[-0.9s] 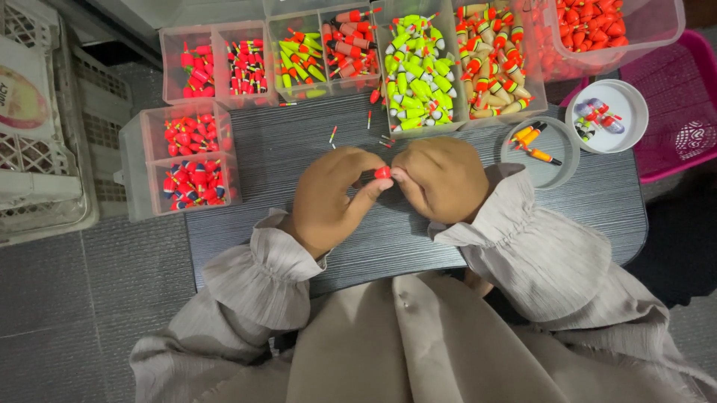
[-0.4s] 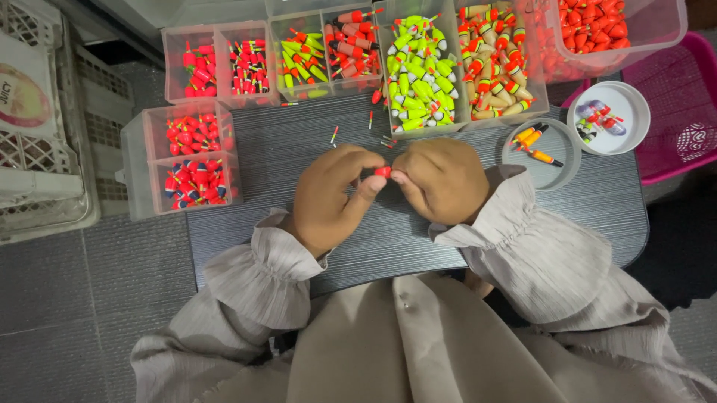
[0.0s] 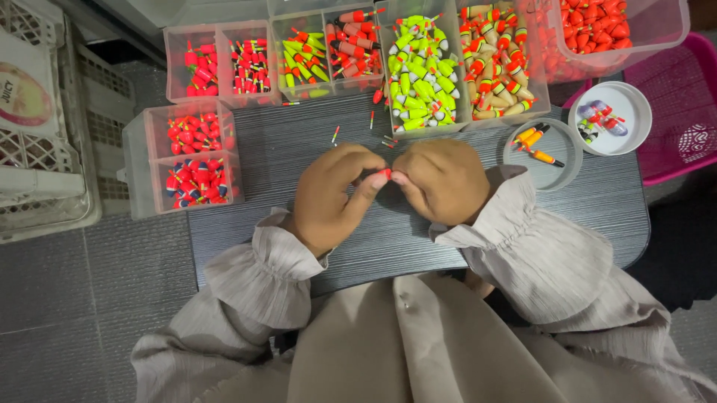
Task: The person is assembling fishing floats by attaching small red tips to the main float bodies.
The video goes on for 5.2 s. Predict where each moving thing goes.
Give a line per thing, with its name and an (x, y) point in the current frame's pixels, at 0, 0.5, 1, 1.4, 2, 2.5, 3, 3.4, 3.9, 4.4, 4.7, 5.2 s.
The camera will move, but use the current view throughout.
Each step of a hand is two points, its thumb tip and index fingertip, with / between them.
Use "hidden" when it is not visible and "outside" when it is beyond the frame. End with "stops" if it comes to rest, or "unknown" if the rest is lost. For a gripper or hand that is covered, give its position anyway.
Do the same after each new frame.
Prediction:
red fishing float: (378, 96) (378, 96) (378, 96) (378, 96) (373, 110) (369, 121) (384, 174) stops
left hand: (383, 173)/(388, 169) (388, 172)/(387, 165) (379, 168)/(372, 161) (242, 117)/(208, 108) (381, 108)/(377, 93) (369, 123)/(365, 113) (396, 179)/(388, 164) (389, 180)/(388, 168) (386, 174)/(390, 170) (390, 176)/(385, 166) (387, 172)/(389, 168) (388, 172)/(384, 163)
right hand: (394, 174)/(394, 170) (396, 171)/(394, 166) (392, 168)/(392, 162) (394, 164)/(391, 150) (400, 169)/(394, 151) (397, 162)/(396, 143) (393, 175)/(390, 167) (394, 174)/(395, 175) (395, 173)/(394, 173) (396, 171)/(392, 168) stops

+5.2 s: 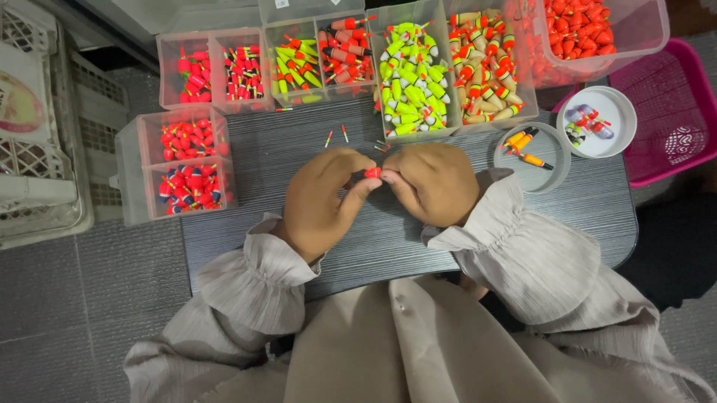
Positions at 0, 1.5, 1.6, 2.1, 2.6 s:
red fishing float: (376, 104) (376, 104) (376, 104) (370, 122) (364, 139)
left hand: (380, 176)/(376, 168) (200, 131)/(164, 115) (228, 108)/(199, 94) (380, 118)/(369, 102) (360, 147)/(350, 141)
right hand: (385, 174)/(382, 168) (384, 168)/(377, 155) (391, 165)/(380, 150) (400, 165)/(390, 146) (395, 156)/(388, 135)

